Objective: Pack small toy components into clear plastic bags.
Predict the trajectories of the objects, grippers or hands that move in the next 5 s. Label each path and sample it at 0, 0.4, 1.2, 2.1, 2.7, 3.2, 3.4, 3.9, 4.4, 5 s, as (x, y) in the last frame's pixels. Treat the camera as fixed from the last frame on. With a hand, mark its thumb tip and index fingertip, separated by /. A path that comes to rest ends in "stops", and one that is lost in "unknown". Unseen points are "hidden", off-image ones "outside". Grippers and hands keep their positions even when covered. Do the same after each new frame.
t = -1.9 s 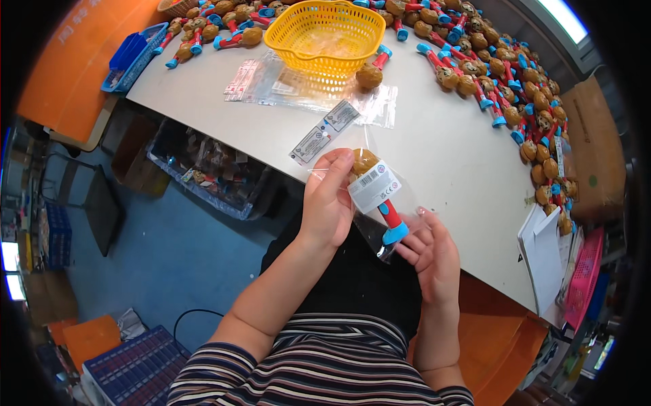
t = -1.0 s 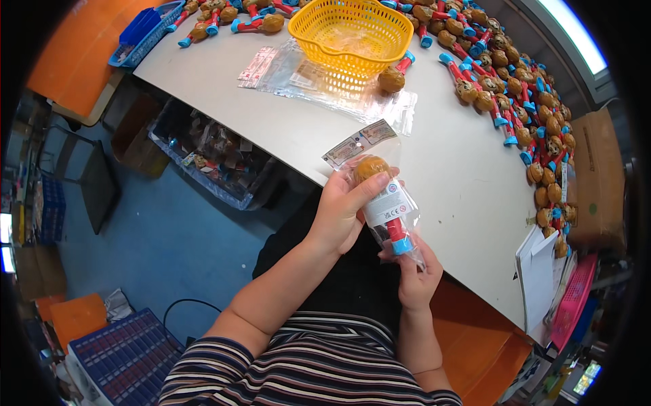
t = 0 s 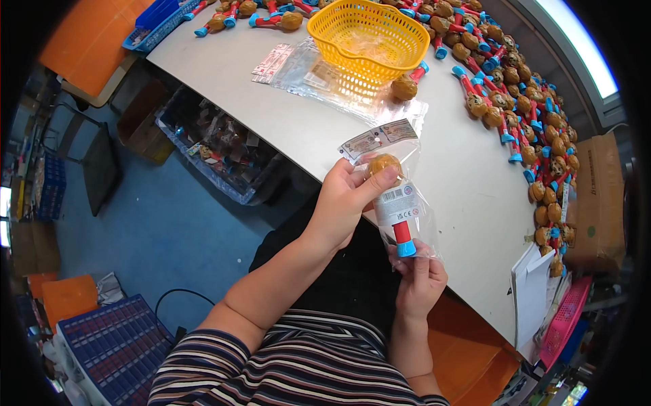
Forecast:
toy in clear bag: (394, 193) (405, 193) (224, 144) hidden hidden hidden hidden hidden hidden hidden
brown-headed toy with red handle: (470, 92) (470, 92) (470, 92) (470, 92) (470, 92) (470, 92) (470, 92) (470, 92) (471, 91) (474, 159)
clear plastic bag with label: hidden hidden hidden (340, 87) (375, 128) (378, 120) (383, 121) (383, 129) (382, 137) (383, 130)
left hand: (394, 172)/(383, 156) (409, 177)/(390, 153) (219, 129)/(201, 119) (376, 120)/(367, 120) (406, 186)/(404, 171) (398, 156)/(399, 146) (412, 162)/(414, 152) (405, 171)/(402, 158) (390, 171)/(395, 162) (401, 167)/(406, 157)
right hand: (424, 252)/(413, 239) (410, 249)/(414, 228) (435, 246)/(436, 231) (432, 232)/(428, 227) (409, 156)/(401, 167) (444, 146)/(455, 144) (431, 151)/(425, 162) (409, 147)/(407, 167) (463, 79)/(473, 86) (478, 178)/(480, 167)

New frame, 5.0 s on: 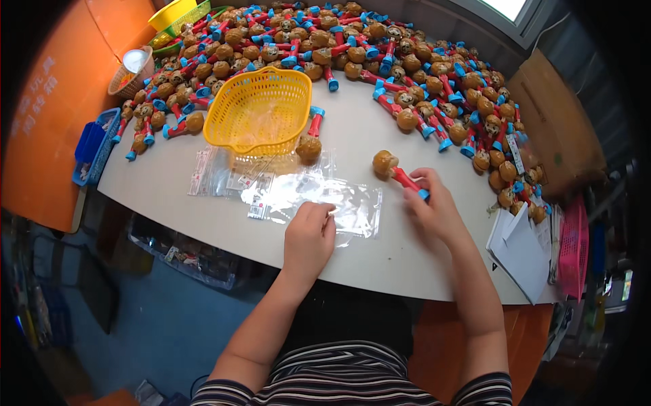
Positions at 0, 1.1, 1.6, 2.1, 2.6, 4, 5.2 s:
brown-headed toy with red handle: (399, 176) (371, 223) (370, 222) (356, 240) (342, 226) (332, 215) (337, 215)
clear plastic bag with label: (302, 195) (306, 192) (308, 192) (311, 190) (318, 190) (329, 211) (334, 211)
left hand: (332, 219)/(332, 209) (351, 219)/(349, 214) (355, 230)/(355, 224) (352, 232)/(350, 227) (353, 234)/(353, 228) (367, 275)/(369, 266) (259, 119)/(255, 117)
right hand: (409, 191)/(409, 179) (387, 233)/(382, 228) (386, 234)/(380, 230) (380, 261)/(385, 243) (355, 266)/(366, 246) (377, 253)/(375, 255) (380, 249)/(378, 254)

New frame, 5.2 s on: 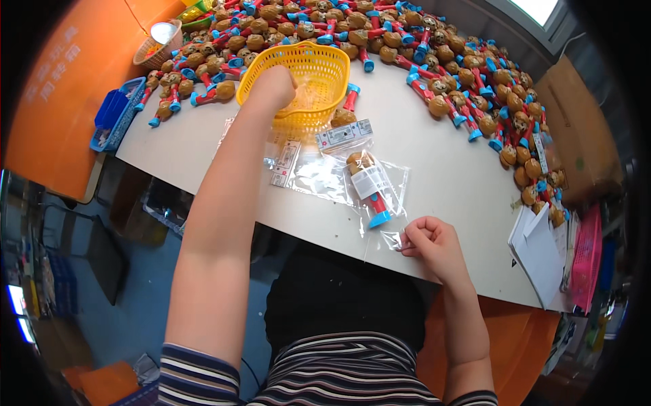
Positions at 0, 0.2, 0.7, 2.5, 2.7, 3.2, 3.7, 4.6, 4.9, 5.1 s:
brown-headed toy with red handle: (369, 187) (372, 184) (376, 184) (371, 220) (368, 218) (354, 213) (352, 210) (363, 209) (366, 196) (356, 179)
clear plastic bag with label: (366, 183) (369, 179) (374, 179) (367, 213) (365, 211) (348, 208) (347, 206) (359, 203) (362, 191) (355, 172)
left hand: (295, 88)/(290, 86) (287, 81)/(282, 67) (370, 241)/(380, 231) (345, 197)/(337, 171) (374, 193)/(358, 163) (346, 184)/(334, 171) (341, 182)/(345, 179) (357, 174)/(363, 167) (371, 175)/(366, 163) (362, 152)/(352, 134)
right hand: (409, 225)/(406, 231) (417, 228)/(416, 225) (413, 235)/(403, 220) (380, 267)/(379, 239) (380, 268)/(377, 244) (367, 250)/(380, 232) (389, 244)/(382, 230) (395, 236)/(388, 221) (380, 237)/(386, 215) (379, 235)/(386, 211)

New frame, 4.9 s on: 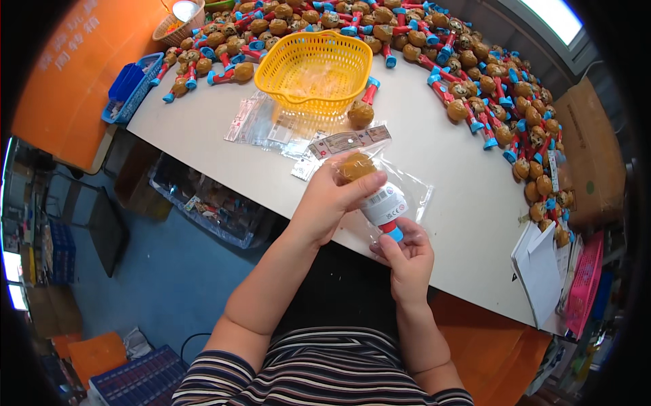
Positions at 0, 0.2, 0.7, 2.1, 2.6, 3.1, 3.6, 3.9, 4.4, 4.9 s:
brown-headed toy with red handle: (374, 196) (367, 177) (316, 74) stops
clear plastic bag with label: (371, 190) (366, 171) (315, 69) stops
clear plastic bag with label: (392, 185) (392, 185) (392, 185) (366, 169) (357, 169) (378, 162) (379, 167) (360, 166) (382, 175) (374, 186)
brown-headed toy with red handle: (484, 125) (484, 125) (484, 125) (498, 131) (443, 198) (419, 222) (413, 231) (402, 217) (403, 209) (382, 208)
left hand: (382, 175)/(378, 163) (376, 150)/(367, 131) (372, 102)/(350, 82) (363, 215)/(371, 201) (385, 202)/(387, 195) (395, 206)/(396, 198) (408, 213)/(413, 205) (398, 213)/(401, 205) (407, 235)/(411, 226) (395, 244)/(398, 237)
right hand: (384, 239)/(392, 217) (383, 237)/(393, 213) (445, 210)/(448, 205) (487, 131)/(493, 139) (462, 215)/(454, 207) (424, 238)/(430, 221) (413, 234)/(419, 216) (410, 248)/(416, 217) (404, 249)/(421, 231) (399, 248)/(414, 234)

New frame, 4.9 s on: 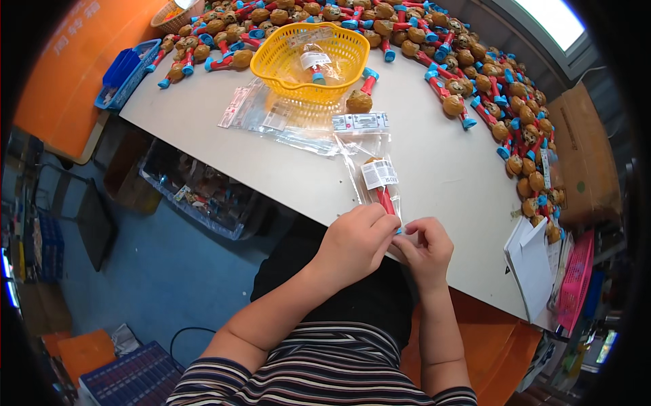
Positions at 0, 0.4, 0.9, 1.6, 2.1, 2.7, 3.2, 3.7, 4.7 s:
clear plastic bag with label: (374, 171) (370, 176) (373, 184) (371, 183) (369, 180) (369, 180) (373, 180) stops
brown-headed toy with red handle: (382, 193) (374, 178) (370, 182) (370, 182) (370, 180) (370, 180) (374, 176) (378, 187) (377, 183)
left hand: (393, 232)/(395, 224) (388, 237)/(393, 226) (361, 264)/(364, 237) (358, 254)/(363, 254) (358, 248)/(363, 252) (353, 238)/(359, 245) (347, 238)/(353, 244) (352, 259)/(354, 260) (340, 238)/(362, 227)
right hand: (394, 237)/(410, 223) (383, 218)/(400, 204) (412, 242)/(415, 228) (379, 263)/(381, 256) (368, 258)/(369, 252) (386, 269)/(390, 266) (483, 231)/(480, 236) (367, 41)/(362, 48) (412, 223)/(398, 206)

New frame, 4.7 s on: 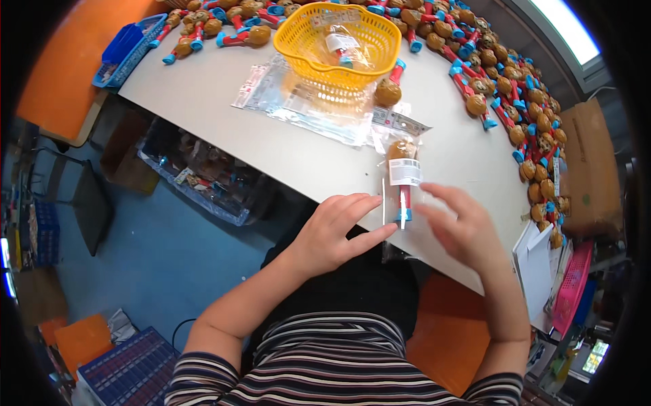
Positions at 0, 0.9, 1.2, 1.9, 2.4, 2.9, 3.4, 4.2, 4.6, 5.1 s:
brown-headed toy with red handle: (342, 46) (342, 46) (342, 46) (342, 46) (342, 46) (342, 46) (342, 46) (342, 46) (343, 48) outside
clear plastic bag with label: (341, 42) (341, 42) (341, 42) (341, 42) (341, 42) (341, 42) (341, 42) (341, 42) (336, 33) outside
clear plastic bag with label: (403, 179) (401, 183) (406, 187) (402, 195) (205, 160) (208, 180) hidden hidden hidden hidden
brown-headed toy with red handle: (404, 180) (400, 189) (406, 193) (401, 201) (206, 162) (210, 180) hidden hidden hidden hidden
left hand: (362, 234)/(387, 224) (381, 231)/(370, 235) (382, 227)/(372, 222) (413, 220)/(371, 165) (200, 166)/(199, 166) (252, 167)/(215, 174) (255, 123)/(230, 136) (206, 163)/(193, 160) (358, 63)/(340, 45) (347, 1)/outside
right hand: (433, 222)/(423, 205) (422, 230)/(420, 242) (423, 236)/(426, 238) (424, 244)/(424, 235) (428, 226)/(423, 221) (345, 217)/(314, 186) (325, 172)/(312, 179) (267, 187)/(266, 180) (306, 204)/(297, 203) (437, 229)/(430, 230)

